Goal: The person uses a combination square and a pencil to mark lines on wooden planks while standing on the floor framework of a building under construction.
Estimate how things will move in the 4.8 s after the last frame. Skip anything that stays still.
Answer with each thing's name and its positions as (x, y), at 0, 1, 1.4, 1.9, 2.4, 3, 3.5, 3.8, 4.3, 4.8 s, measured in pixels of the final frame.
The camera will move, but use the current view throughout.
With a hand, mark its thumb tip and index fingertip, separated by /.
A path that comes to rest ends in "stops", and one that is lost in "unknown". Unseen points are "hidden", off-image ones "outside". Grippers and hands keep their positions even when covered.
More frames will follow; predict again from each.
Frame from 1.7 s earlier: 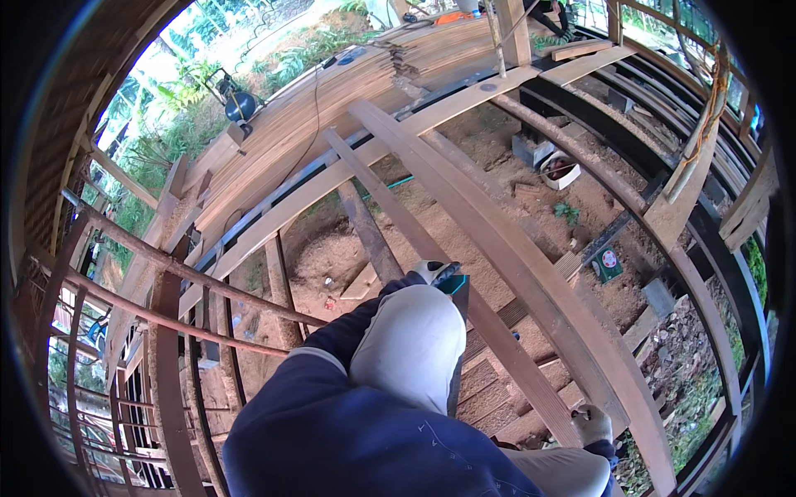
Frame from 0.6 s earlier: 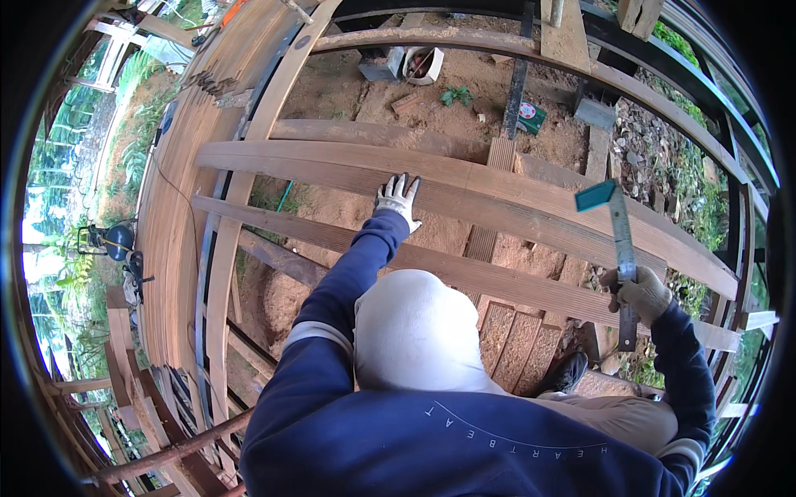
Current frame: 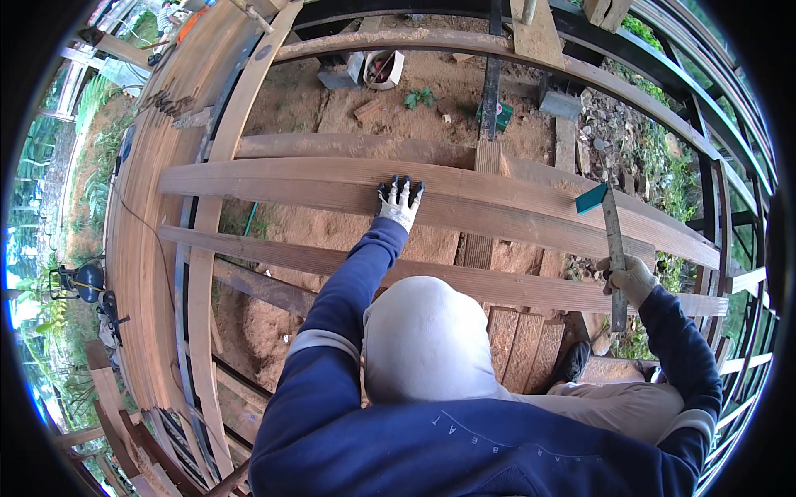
steel square with teal handle: (613, 232) (592, 232) (489, 233) (489, 247) stops
dark pencil: hidden hidden hidden hidden (548, 228) (567, 228) (545, 232) (536, 237) (520, 250) (515, 250)
long narrow wooden plank: (450, 214) (483, 234) (478, 229) stops
left hand: (407, 209)/(419, 185) (463, 238)/(476, 213) (470, 197)/(472, 190) (475, 225)/(484, 201) (478, 231)/(485, 205) (476, 232)/(484, 205) stops
right hand: (613, 278)/(602, 271) (594, 278)/(581, 270) (486, 273)/(476, 272) (473, 299)/(474, 309) (549, 240)/(537, 225) (553, 228)/(535, 227) (547, 232)/(537, 223) (534, 242)/(530, 225) (519, 250)/(517, 238) (513, 257)/(514, 237)

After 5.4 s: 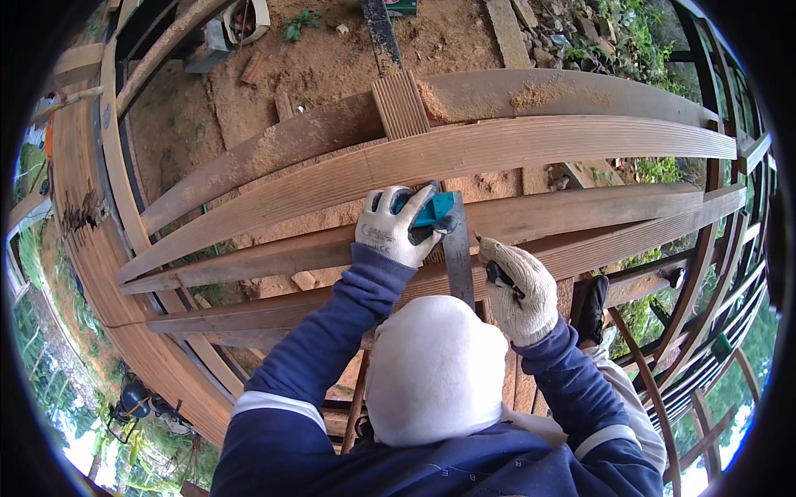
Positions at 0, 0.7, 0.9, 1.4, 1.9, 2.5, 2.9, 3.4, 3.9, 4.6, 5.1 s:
steel square with teal handle: (455, 241) (457, 243) (454, 242) (452, 248) (398, 200) (486, 223) (480, 228) (494, 226) (496, 215) (628, 189) (618, 223)
dark pencil: (499, 270) (493, 257) (489, 265) (499, 232) hidden hidden hidden hidden hidden hidden (646, 216)
long narrow wooden plank: (435, 231) (435, 231) (435, 231) (435, 231) (435, 231) (435, 231) (435, 231) (435, 231) (410, 247) (420, 201) (417, 203)
left hand: (430, 231)/(428, 187) (431, 231)/(429, 189) (431, 231)/(428, 188) (433, 224)/(416, 196) (367, 177)/(352, 165) (363, 277)/(332, 253) (350, 321)/(339, 310) (336, 372)/(292, 338) (387, 313)/(354, 276) (388, 260)/(369, 212) (391, 249)/(373, 216)
right hand: (495, 277)/(490, 248) (494, 261)/(486, 237) (491, 267)/(482, 243) (493, 271)/(490, 235) (440, 243)/(437, 238) (527, 218)/(519, 204) (528, 219)/(513, 202) (522, 229)/(518, 208) (534, 212)/(534, 198) (647, 213)/(649, 206) (640, 249)/(644, 240)

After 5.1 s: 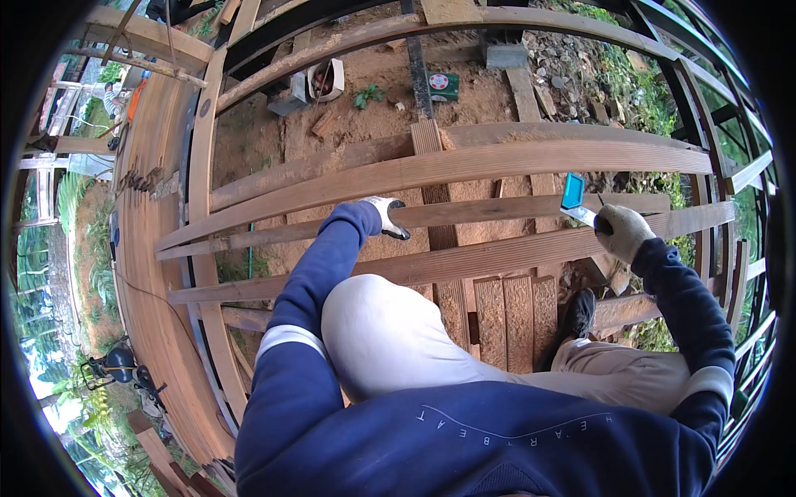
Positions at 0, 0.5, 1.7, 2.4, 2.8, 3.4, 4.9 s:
steel square with teal handle: (580, 212) (561, 201) (510, 183) (489, 214) (487, 216) (486, 217) (501, 212)
dark pencil: (602, 203) hidden (546, 137) (560, 201) (543, 240) (533, 237) (537, 231)
long narrow wooden plank: (433, 215) (436, 211) (459, 207) stops
left hand: (408, 239)/(399, 219) (396, 235)/(390, 208) (486, 191)/(495, 164) (482, 219)/(483, 207) (484, 222)/(489, 197) (481, 223)/(494, 195) (494, 222)/(495, 198)
right hand: (604, 232)/(606, 225) (584, 224)/(587, 216) (552, 189)/(543, 161) (570, 237)/(555, 207) (553, 259)/(543, 237) (546, 250)/(535, 243) (547, 244)/(537, 230)

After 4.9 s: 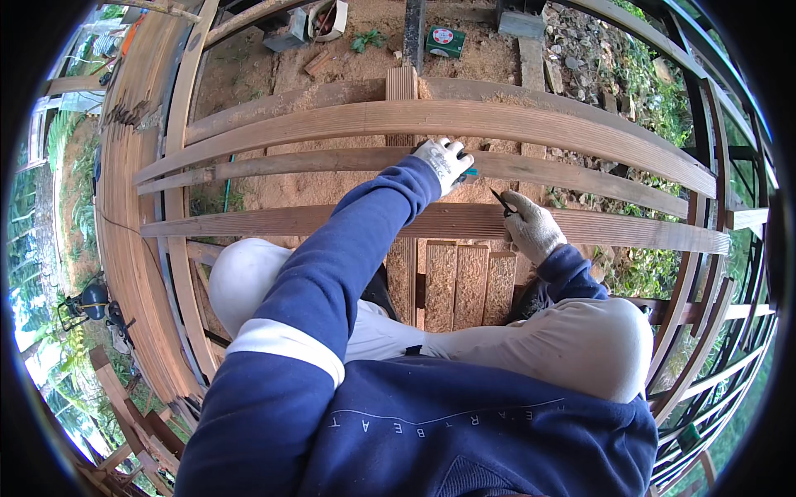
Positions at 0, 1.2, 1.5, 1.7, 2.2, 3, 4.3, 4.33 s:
dark pencil: (502, 201) (495, 198) (495, 196) (490, 191) stops
right hand: (511, 217)/(504, 200) (506, 214)/(496, 202) (504, 211)/(494, 198) (498, 203)/(488, 201) (490, 198)/(482, 199) (504, 204)/(488, 191) stops

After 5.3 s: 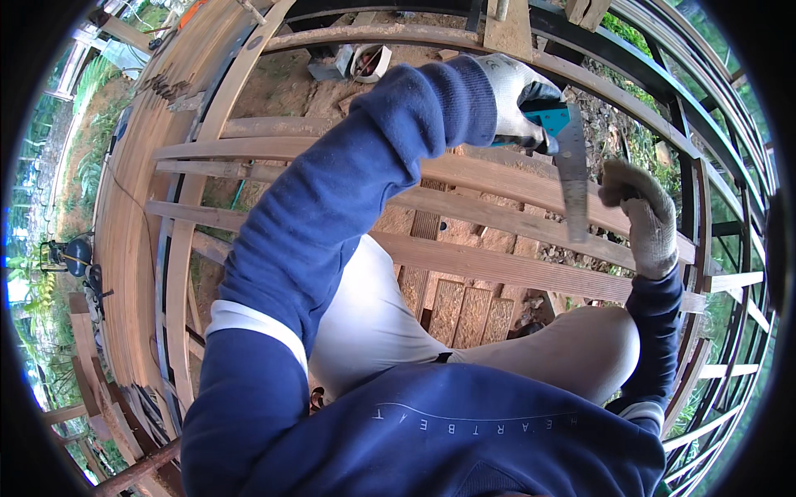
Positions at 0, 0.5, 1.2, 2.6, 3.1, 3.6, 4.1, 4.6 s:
steel square with teal handle: (571, 152) (583, 166) (583, 172) (582, 185) (545, 174) (528, 199) (440, 230) (474, 244)
dark pencil: hidden hidden hidden hidden hidden (520, 199) (557, 219) (558, 218)
long narrow wooden plank: (438, 203) (438, 203) (425, 211) (430, 216) (456, 219) stops
left hand: (541, 143)/(549, 114) (410, 132)/(421, 125) (380, 205)/(375, 185) (389, 221)/(377, 190) (429, 168)/(436, 149) (507, 152)/(503, 153) (458, 180)/(447, 174) (483, 205)/(470, 197)
right hand: (632, 208)/(614, 164) (596, 206)/(587, 208) (589, 208)/(586, 214) (597, 225)/(592, 222) (552, 210)/(539, 210) (522, 209)/(512, 210) (542, 250)/(549, 227) (542, 249)/(550, 224)

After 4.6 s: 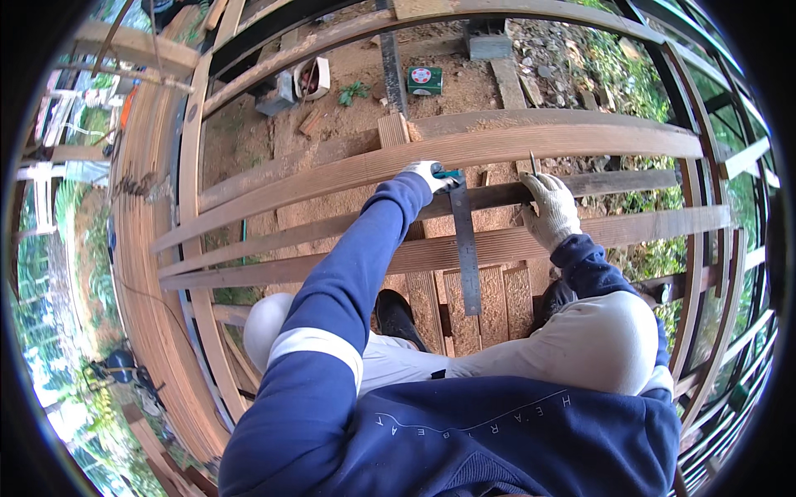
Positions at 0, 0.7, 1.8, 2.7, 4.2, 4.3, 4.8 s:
dark pencil: (534, 166) (530, 164) (491, 210) (481, 199) (488, 201) (489, 198) (479, 171)
right hand: (530, 205)/(527, 176) (529, 202)/(524, 174) (491, 243)/(481, 216) (493, 216)/(479, 199) (496, 200)/(483, 199) (497, 195)/(486, 196) (484, 174)/(477, 180)

